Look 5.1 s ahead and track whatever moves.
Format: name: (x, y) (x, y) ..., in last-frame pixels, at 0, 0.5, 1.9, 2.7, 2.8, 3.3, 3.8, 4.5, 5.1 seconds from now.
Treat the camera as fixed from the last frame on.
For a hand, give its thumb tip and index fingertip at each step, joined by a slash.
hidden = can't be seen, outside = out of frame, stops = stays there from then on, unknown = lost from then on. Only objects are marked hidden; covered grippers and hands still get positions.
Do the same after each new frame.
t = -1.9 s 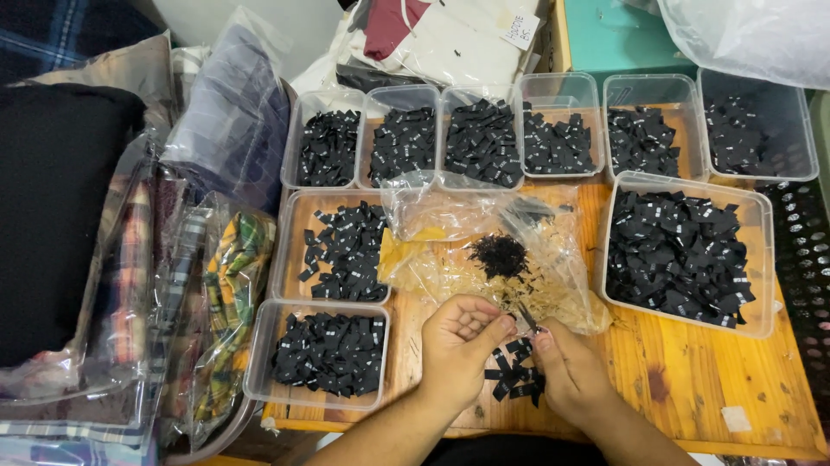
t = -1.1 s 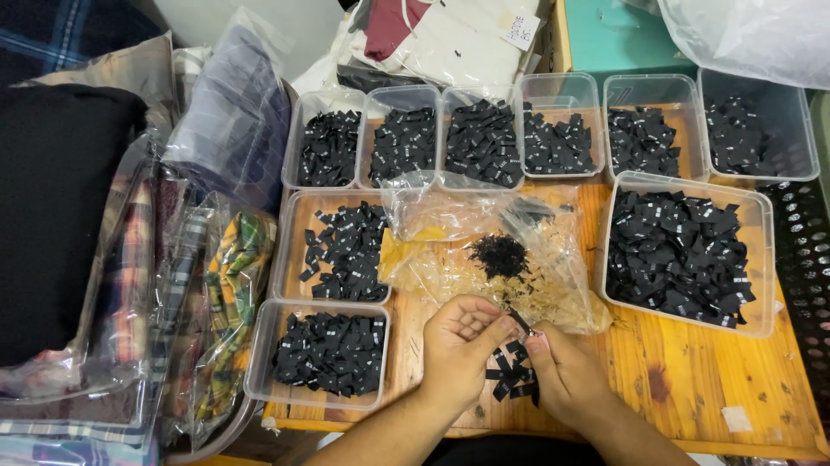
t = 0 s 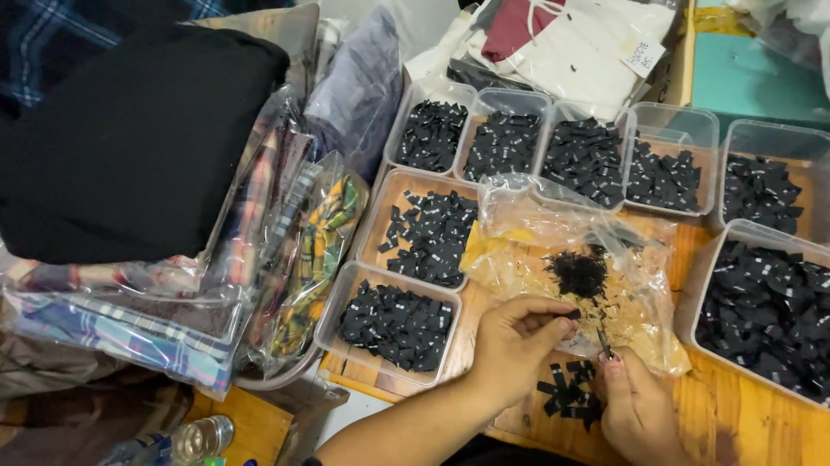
left hand: (572, 325)/(572, 309) (567, 329)/(558, 305) (550, 391)/(570, 373) (578, 327)/(591, 315) (583, 329)/(593, 317) (584, 335)/(589, 336) (587, 340)/(592, 343) stops
right hand: (615, 362)/(607, 384) (613, 360)/(596, 379) (619, 363)/(608, 384) (619, 365)/(607, 391) (618, 365)/(605, 392) (603, 370)/(593, 380) stops

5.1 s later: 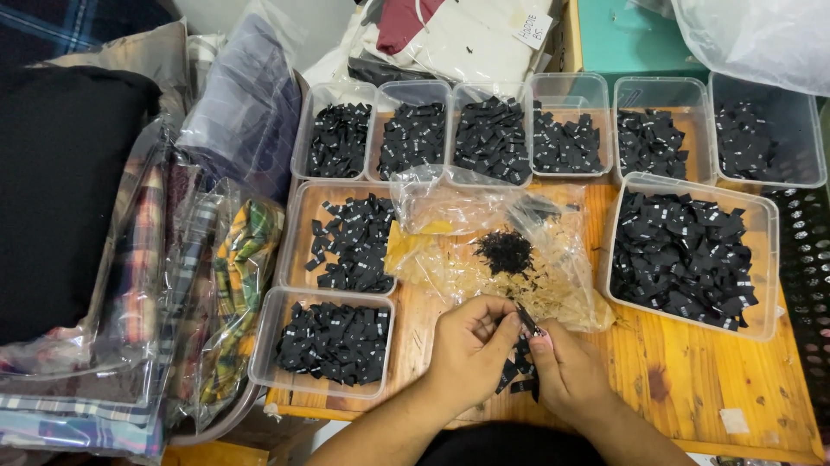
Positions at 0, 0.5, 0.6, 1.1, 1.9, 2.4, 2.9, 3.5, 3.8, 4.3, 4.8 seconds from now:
small black thread snips: (528, 321) (537, 319) (537, 318) (543, 318) (556, 323) (552, 317) (540, 319) (531, 323) (527, 325) stops
left hand: (517, 317)/(520, 316) (517, 317)/(522, 316) (518, 317)/(520, 314) (520, 318)/(522, 308) (512, 317)/(513, 301) (513, 317)/(511, 291) (509, 314)/(513, 300) (512, 317)/(515, 307) (514, 318)/(517, 313) stops
right hand: (537, 340)/(535, 350) (544, 336)/(537, 358) (547, 336)/(539, 358) (552, 339)/(541, 358) (559, 349)/(541, 351) (557, 339)/(534, 350) (549, 342)/(528, 352) (542, 341)/(529, 357) (536, 345)/(531, 358) stops

